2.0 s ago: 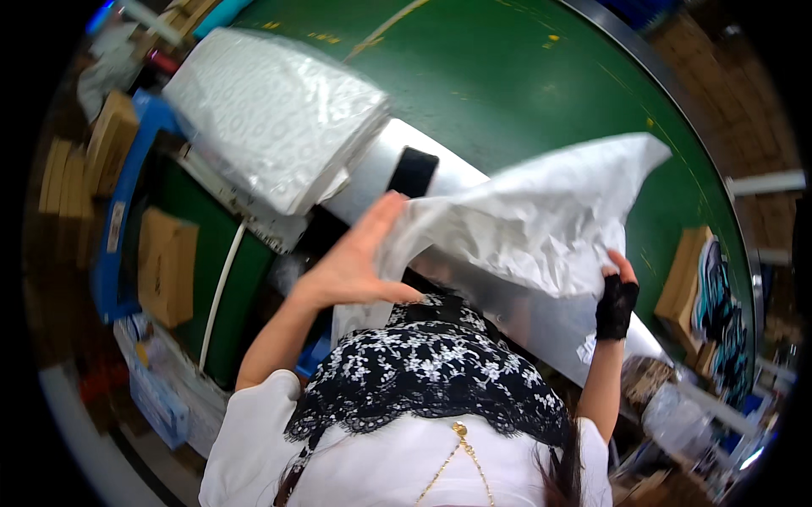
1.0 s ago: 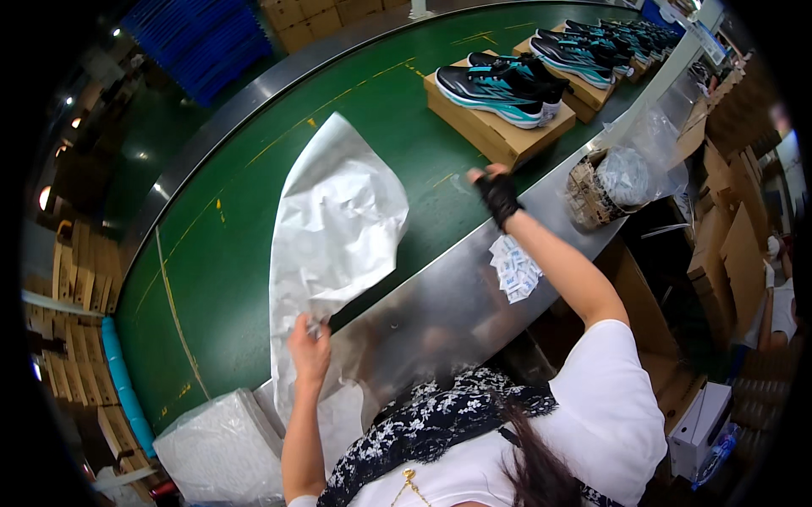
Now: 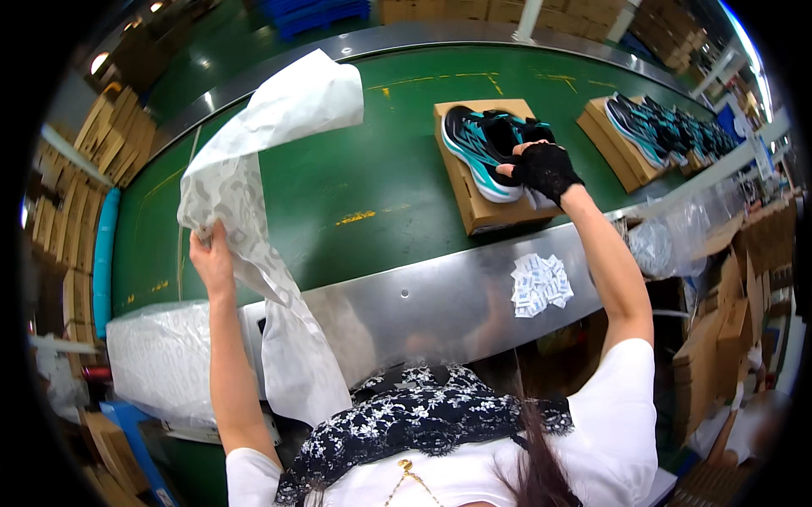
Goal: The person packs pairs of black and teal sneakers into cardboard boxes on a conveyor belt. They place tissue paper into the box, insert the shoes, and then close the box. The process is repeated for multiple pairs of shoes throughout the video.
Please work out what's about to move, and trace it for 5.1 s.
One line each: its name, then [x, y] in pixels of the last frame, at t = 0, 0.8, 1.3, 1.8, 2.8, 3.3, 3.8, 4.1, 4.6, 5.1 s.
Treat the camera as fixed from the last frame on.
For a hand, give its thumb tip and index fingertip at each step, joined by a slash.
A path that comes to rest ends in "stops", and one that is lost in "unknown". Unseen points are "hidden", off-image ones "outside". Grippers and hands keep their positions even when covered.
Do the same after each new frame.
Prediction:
white tissue paper sheet: [235, 228] [278, 243] [302, 188] [366, 202] [390, 199] [417, 167] [400, 172] [335, 163] [349, 159] [393, 185]
cardboard shoe box: [488, 190] [488, 190] [489, 162] [491, 175] stops
black and teal sneaker: [478, 152] [369, 324] [381, 348] [381, 348] [381, 348] [381, 348] [335, 319] [368, 152] [326, 197] hidden
black and teal sneaker: [527, 137] [384, 287] [355, 281] stops
left hand: [216, 216]/[213, 215] [289, 218]/[275, 213] [318, 185]/[315, 158] [357, 239]/[362, 226] [421, 256]/[418, 206] [337, 232]/[320, 211] [301, 241]/[284, 203] [260, 218]/[255, 217] [241, 171]/[257, 165] [378, 225]/[364, 196]
right hand: [505, 173]/[514, 158] [400, 348]/[407, 325] [463, 216]/[467, 190] [550, 214]/[563, 216] [499, 122]/[513, 122] [513, 198]/[538, 170] [401, 331]/[394, 323] [428, 191]/[433, 200] [346, 224]/[350, 232] [431, 240]/[437, 215]

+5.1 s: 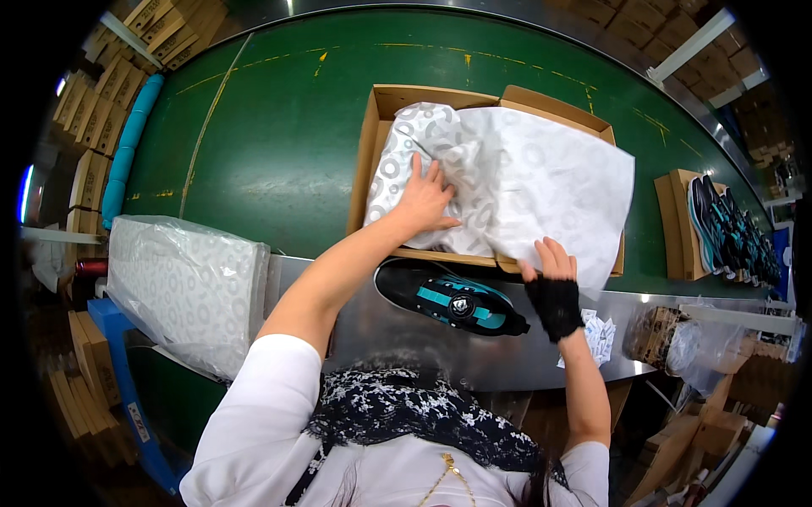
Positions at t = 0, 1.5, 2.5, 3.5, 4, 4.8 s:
white tissue paper sheet: [501, 184] [400, 191] hidden hidden hidden hidden
cardboard shoe box: [488, 190] [445, 167] [444, 223] [296, 285] [182, 434] hidden
smartphone: [320, 328] [320, 328] [320, 328] [320, 309] [321, 303] [320, 302]
left hand: [467, 218]/[462, 179] [337, 164]/[353, 164] [380, 225]/[391, 209] [229, 351]/[242, 342] [319, 315]/[277, 305] [396, 314]/[362, 290]
right hand: [522, 266]/[539, 244] [507, 254]/[518, 215] [453, 316]/[437, 265] [465, 332]/[461, 279] [481, 311]/[491, 288] [487, 313]/[496, 292]

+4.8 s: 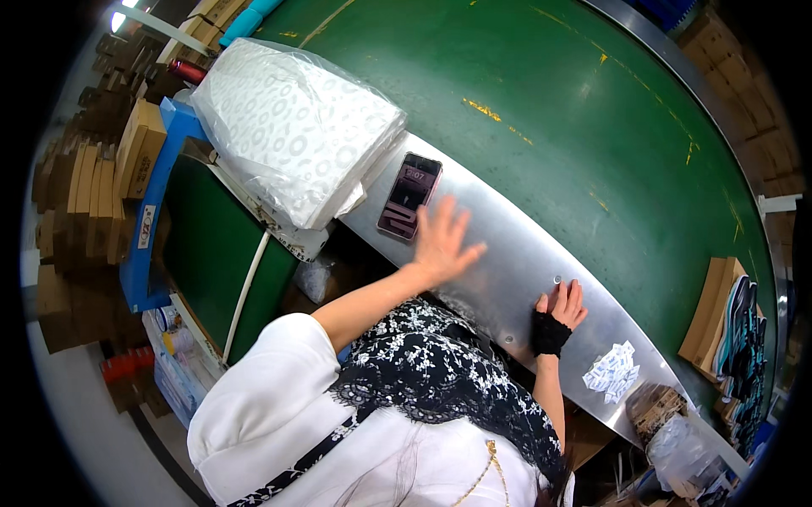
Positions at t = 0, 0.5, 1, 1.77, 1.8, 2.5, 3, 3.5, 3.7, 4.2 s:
cardboard shoe box: [710, 317] [707, 313] [684, 286] [624, 260] [624, 260] [624, 260] [635, 221] [658, 248] [621, 216] [629, 238]
black and teal sneaker: [735, 332] [731, 324] [714, 290] [651, 230] [652, 229] [565, 275] [524, 288] [524, 288] [524, 288] [535, 299]
black and teal sneaker: [749, 340] [747, 329] [733, 317] [684, 254] [685, 254] [633, 305] [600, 353] stops
left hand: [479, 249]/[463, 211] [496, 277]/[498, 243] [494, 280]/[498, 250] [661, 217]/[666, 201] [664, 212]/[667, 197] [539, 266]/[554, 253] [589, 211]/[561, 168] [565, 181]/[554, 162] [507, 154]/[497, 148] [500, 241]/[493, 255]
right hand: [546, 298]/[564, 283] [694, 345]/[695, 344] [672, 320]/[666, 322] [687, 249]/[692, 240] [690, 245]/[693, 237] [619, 353]/[626, 346] [608, 292]/[624, 272] [689, 342]/[691, 331] [632, 369]/[642, 370] [674, 367]/[673, 359]

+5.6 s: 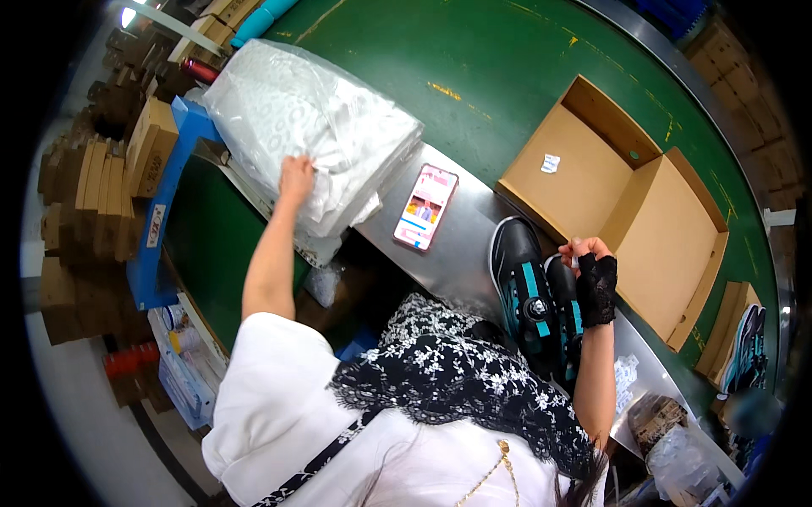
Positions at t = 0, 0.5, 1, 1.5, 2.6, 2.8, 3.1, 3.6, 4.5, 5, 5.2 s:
cardboard shoe box: [622, 205] [622, 205] [622, 205] [622, 205] [622, 205] [622, 205] [622, 205] [622, 205] [630, 200] [584, 171] [572, 151]
black and teal sneaker: [523, 289] [523, 289] [523, 289] [523, 289] [549, 152] hidden hidden hidden hidden hidden hidden
black and teal sneaker: [566, 317] [566, 317] [566, 317] [566, 317] [566, 317] [566, 317] [566, 317] [592, 312] [598, 176] hidden hidden
white tissue paper sheet: [317, 146] [460, 118] [557, 190] [627, 228] [620, 138] [620, 138] [606, 175] [611, 170] [611, 170] hidden hidden
left hand: [313, 164]/[306, 161] [500, 55]/[505, 67] [529, 162]/[535, 129] [525, 175]/[547, 152] outside [504, 98]/[500, 53] [550, 224]/[564, 194] [536, 342]/[589, 286] [582, 169]/[575, 185] [532, 141]/[524, 160] [508, 98]/[524, 126]
right hand: [577, 240]/[574, 251] [504, 257]/[508, 203] [717, 313]/[714, 315] [659, 357]/[660, 352] [554, 164]/[549, 175] [547, 176]/[549, 180] [636, 350]/[649, 355] [586, 350]/[606, 346] [627, 276]/[625, 278] [592, 263]/[598, 220] [616, 224]/[616, 178]

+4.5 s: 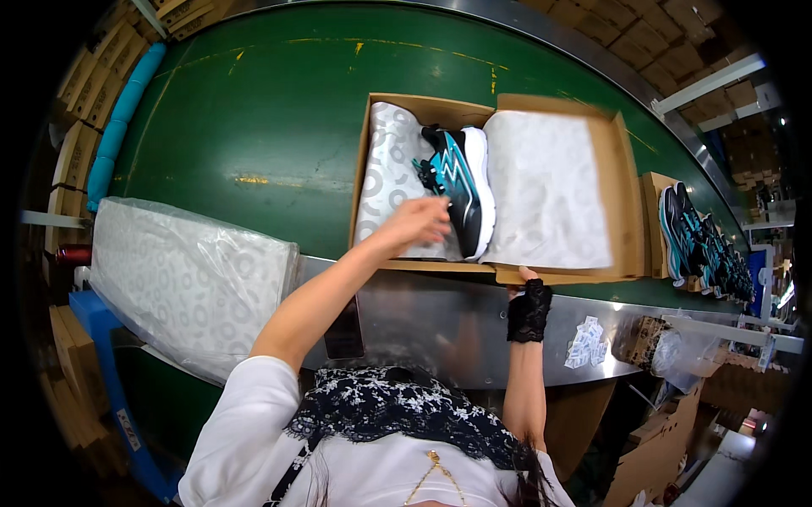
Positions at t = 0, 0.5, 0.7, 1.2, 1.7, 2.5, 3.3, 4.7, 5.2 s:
cardboard shoe box: [501, 188] [445, 181] [425, 176] [141, 316] hidden hidden hidden hidden hidden
cardboard shoe box: [657, 226] [657, 226] [657, 226] [657, 226] [642, 231] [628, 246] [628, 246] [556, 217] [546, 217]
black and teal sneaker: [672, 234] [672, 234] [672, 234] [672, 234] [663, 230] [625, 247] [569, 285] [467, 338] [467, 338]
black and teal sneaker: [690, 234] [690, 234] [690, 234] [690, 234] [689, 231] [650, 240] [620, 252] [537, 339] [537, 339]
small desiccant packet: hidden hidden hidden hidden hidden hidden hidden [575, 307] [496, 223]
left hand: [441, 197]/[440, 205] [382, 188]/[383, 198] [339, 172]/[368, 180] [145, 384]/[152, 357] [232, 346]/[244, 333] [614, 243]/[624, 232] [559, 267]/[566, 256] [459, 242]/[441, 229] [237, 307]/[224, 302]
right hand: [524, 268]/[523, 266] [485, 276]/[475, 238] [492, 253]/[477, 213] [461, 295]/[477, 261] [650, 260]/[640, 271] [641, 234]/[648, 221] [637, 271]/[638, 253] [583, 276]/[556, 285] [454, 283]/[462, 259]

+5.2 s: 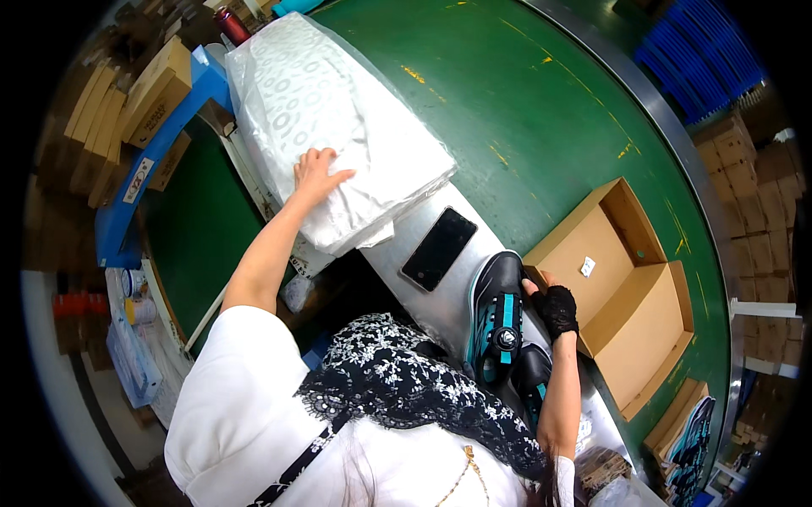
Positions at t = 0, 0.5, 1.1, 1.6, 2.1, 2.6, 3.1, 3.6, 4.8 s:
cardboard shoe box: [615, 292] [614, 293] [644, 355] stops
black and teal sneaker: [496, 317] [496, 317] [496, 317] [496, 317] [496, 317] [496, 317] [496, 317] [496, 317] [501, 362]
white tissue paper sheet: [336, 158] [374, 113] [558, 216] [572, 287] [619, 289] [587, 283] [658, 299] [646, 305] [618, 300]
white tissue paper sheet: hidden hidden hidden [680, 280] [515, 197] [493, 136] [596, 140] [636, 185] [504, 140]
left hand: [342, 164]/[333, 152] [328, 33]/[349, 37] [675, 220]/[663, 216] [660, 222]/[663, 227] [469, 149]/[467, 142] [401, 164]/[392, 157] [558, 206]/[574, 162] [540, 210]/[541, 200] [555, 200]/[547, 204]
right hand: [526, 282]/[540, 272] [524, 282]/[547, 265] [637, 292]/[638, 285] [675, 312]/[682, 301] [679, 394]/[678, 393] [636, 431]/[629, 438] [545, 383]/[580, 367] [622, 309]/[634, 288] [519, 412]/[550, 392]

